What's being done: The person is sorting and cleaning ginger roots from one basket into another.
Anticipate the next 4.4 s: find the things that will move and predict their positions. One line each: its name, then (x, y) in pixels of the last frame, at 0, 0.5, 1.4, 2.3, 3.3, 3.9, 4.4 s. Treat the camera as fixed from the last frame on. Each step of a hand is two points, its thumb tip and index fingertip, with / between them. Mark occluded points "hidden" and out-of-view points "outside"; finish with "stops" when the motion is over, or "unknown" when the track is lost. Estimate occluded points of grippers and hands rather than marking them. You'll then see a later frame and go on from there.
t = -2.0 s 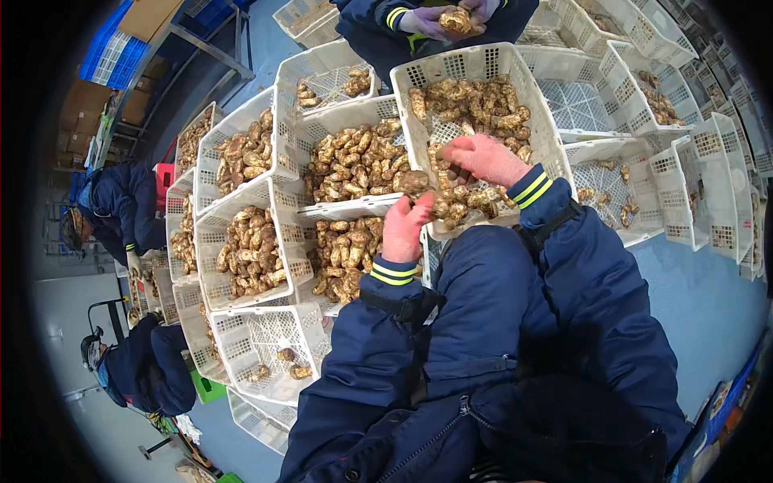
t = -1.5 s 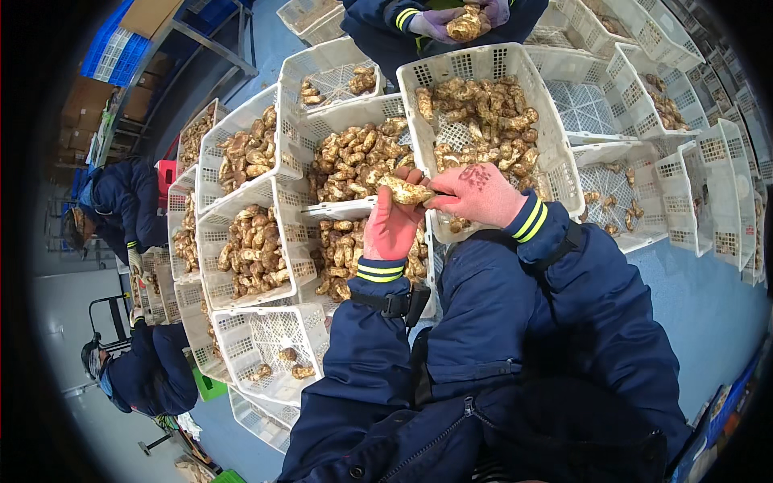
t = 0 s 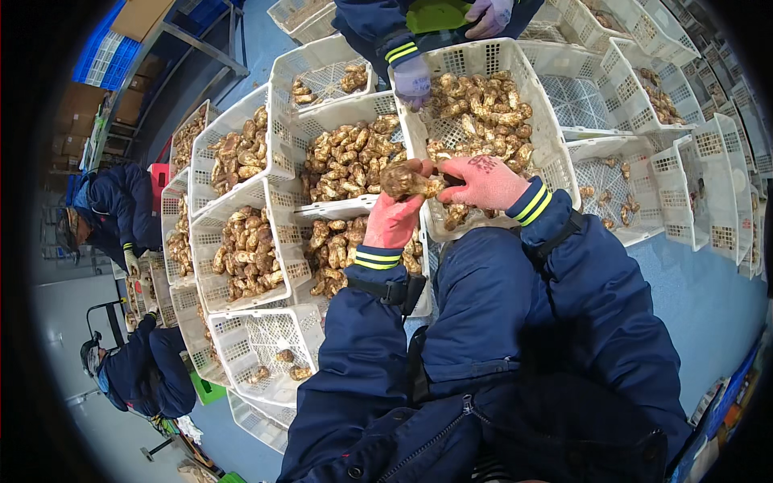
left hand: (418, 196)/(413, 162) (412, 184)/(407, 158) (403, 191)/(417, 178) (410, 187)/(417, 178) (402, 225)/(408, 219) (404, 230)/(411, 225) (410, 227)/(419, 222)
right hand: (443, 200)/(440, 176) (439, 194)/(446, 183) (440, 211)/(423, 141) (440, 209)/(424, 143) (474, 194)/(474, 181) (482, 214)/(472, 202) (482, 200)/(475, 199)

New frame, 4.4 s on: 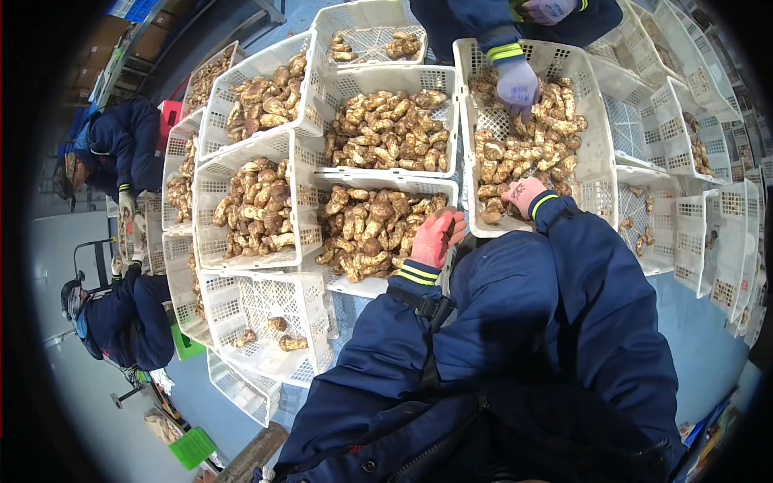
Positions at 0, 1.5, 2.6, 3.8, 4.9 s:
pale-stemmed mushroom: hidden (454, 177) (418, 190) hidden hidden
left hand: (445, 213)/(453, 209) (444, 187)/(455, 180) (426, 200)/(423, 195) (463, 155)/(478, 147) (462, 184)/(464, 176)
right hand: (517, 200)/(509, 197) (508, 164)/(498, 124) (507, 203)/(503, 186) (519, 186)/(506, 157) (506, 153)/(507, 146)

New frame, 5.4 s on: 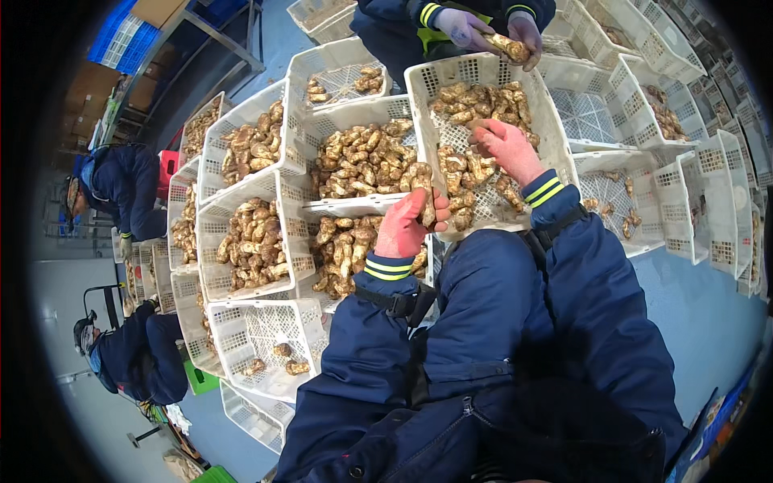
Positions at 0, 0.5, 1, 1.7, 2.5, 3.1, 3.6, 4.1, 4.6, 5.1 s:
long pale-stemmed mushroom: (423, 193) (434, 206) (401, 204) (405, 240) hidden hidden hidden hidden hidden hidden
slender tan mushroom: hidden hidden hidden hidden (477, 161) (437, 175) (416, 204) hidden hidden hidden
short tan mushroom: hidden hidden hidden hidden hidden hidden hidden hidden (489, 161) (420, 187)
left hand: (415, 191)/(434, 192) (417, 191)/(452, 194) (382, 202)/(414, 208) (393, 236)/(412, 239) (364, 139)/(377, 137) (433, 172)/(443, 173) (413, 214)/(421, 205) (355, 137)/(362, 131) (416, 201)/(426, 198) (408, 178)/(413, 188)
right hand: (476, 130)/(469, 128) (441, 178)/(425, 165) (478, 138)/(477, 137) (478, 156)/(478, 141) (475, 161)/(475, 154) (451, 144)/(431, 130) (504, 145)/(507, 142) (498, 170)/(490, 153) (493, 163)/(497, 156) (440, 191)/(426, 163)

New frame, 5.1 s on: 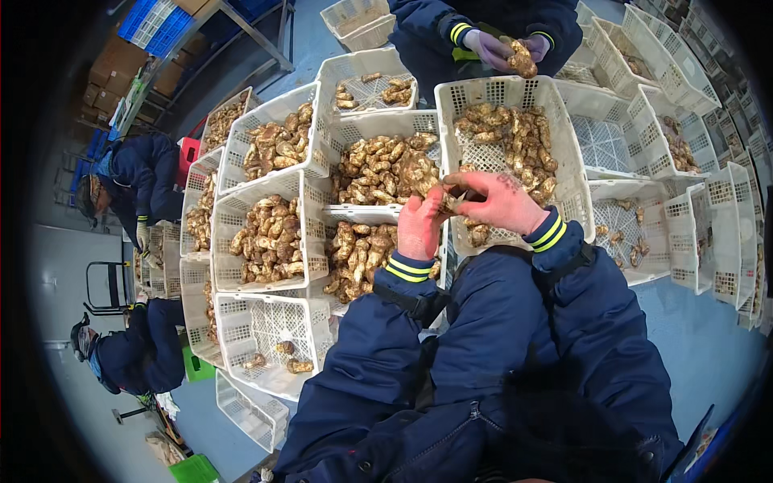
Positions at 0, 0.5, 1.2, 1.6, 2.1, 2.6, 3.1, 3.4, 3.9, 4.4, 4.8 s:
short tan mushroom: (444, 200) (432, 213) (412, 276) hidden hidden hidden hidden hidden hidden hidden hidden
large round-capped mushroom: hidden hidden (479, 187) (479, 187) (473, 180) (439, 202) (432, 217) (414, 208) (403, 274) hidden hidden
left hand: (434, 191)/(437, 201) (426, 215)/(436, 207) (418, 286)/(419, 274) (402, 245)/(413, 243) (425, 219)/(433, 214) (446, 223)/(440, 213) (443, 229)/(423, 203) (428, 226)/(429, 217) (400, 271)/(400, 267) (424, 233)/(434, 231) (429, 227)/(436, 225)
right hand: (464, 205)/(452, 177) (504, 154)/(500, 149) (492, 209)/(482, 200) (496, 206)/(493, 200) (481, 170)/(479, 168) (470, 158)/(462, 165) (481, 182)/(484, 180) (484, 223)/(485, 207) (495, 211)/(493, 204) (488, 229)/(493, 219) (482, 219)/(488, 217)

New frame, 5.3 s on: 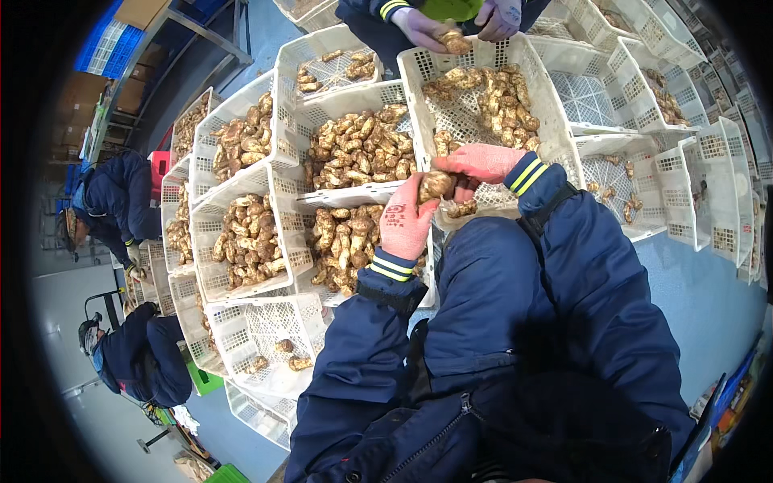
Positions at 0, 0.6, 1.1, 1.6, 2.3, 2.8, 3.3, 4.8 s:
plump brown mushroom: (437, 186) (394, 198) hidden hidden hidden hidden hidden hidden
dark-capped mushroom: (460, 208) (460, 208) (458, 203) (442, 143) (393, 196) (367, 257) hidden hidden
large thick-stemmed mushroom: hidden hidden hidden hidden hidden hidden (514, 156) (433, 182)
left hand: (434, 200)/(420, 174) (377, 199)/(406, 191) (393, 219)/(402, 213) (367, 179)/(385, 175) (379, 192)/(389, 184) (368, 258)/(365, 254) (400, 197)/(410, 193) (408, 185)/(441, 179)
right hand: (439, 159)/(446, 182) (465, 217)/(453, 204) (452, 205)/(449, 198) (450, 131)/(445, 128) (448, 143)/(438, 137) (532, 136)/(532, 130) (521, 158)/(522, 159) (444, 154)/(426, 140)

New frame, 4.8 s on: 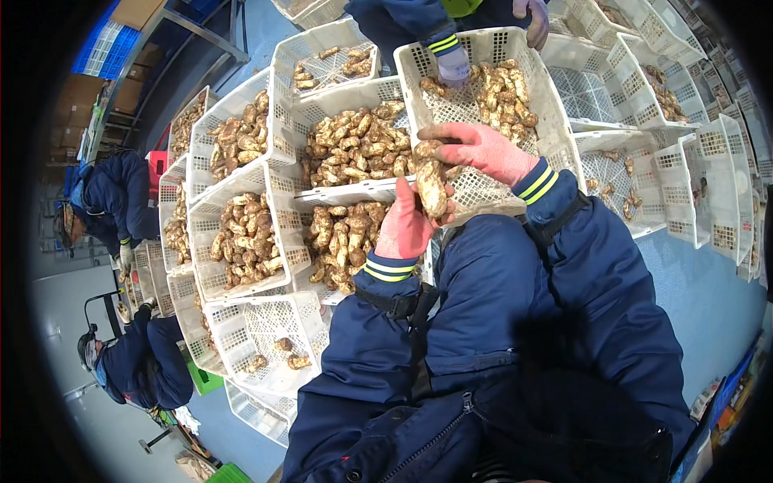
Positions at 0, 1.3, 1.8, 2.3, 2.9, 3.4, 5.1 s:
large thick-stemmed mushroom: (430, 180) (415, 171) (411, 168) (426, 168) (404, 217) (383, 233) hidden
mottled brown mushroom: hidden hidden hidden hidden hidden (508, 169) (448, 178)
left hand: (405, 182)/(439, 176) (421, 175)/(412, 157) (415, 183)/(393, 164) (436, 189)/(409, 171) (412, 228)/(393, 221) (393, 236)/(386, 232) (423, 187)/(435, 181)
right hand: (442, 152)/(423, 137) (437, 190)/(438, 182) (446, 157)/(437, 140) (441, 150)/(429, 151) (478, 156)/(474, 149) (518, 177)/(516, 161) (463, 158)/(450, 149)

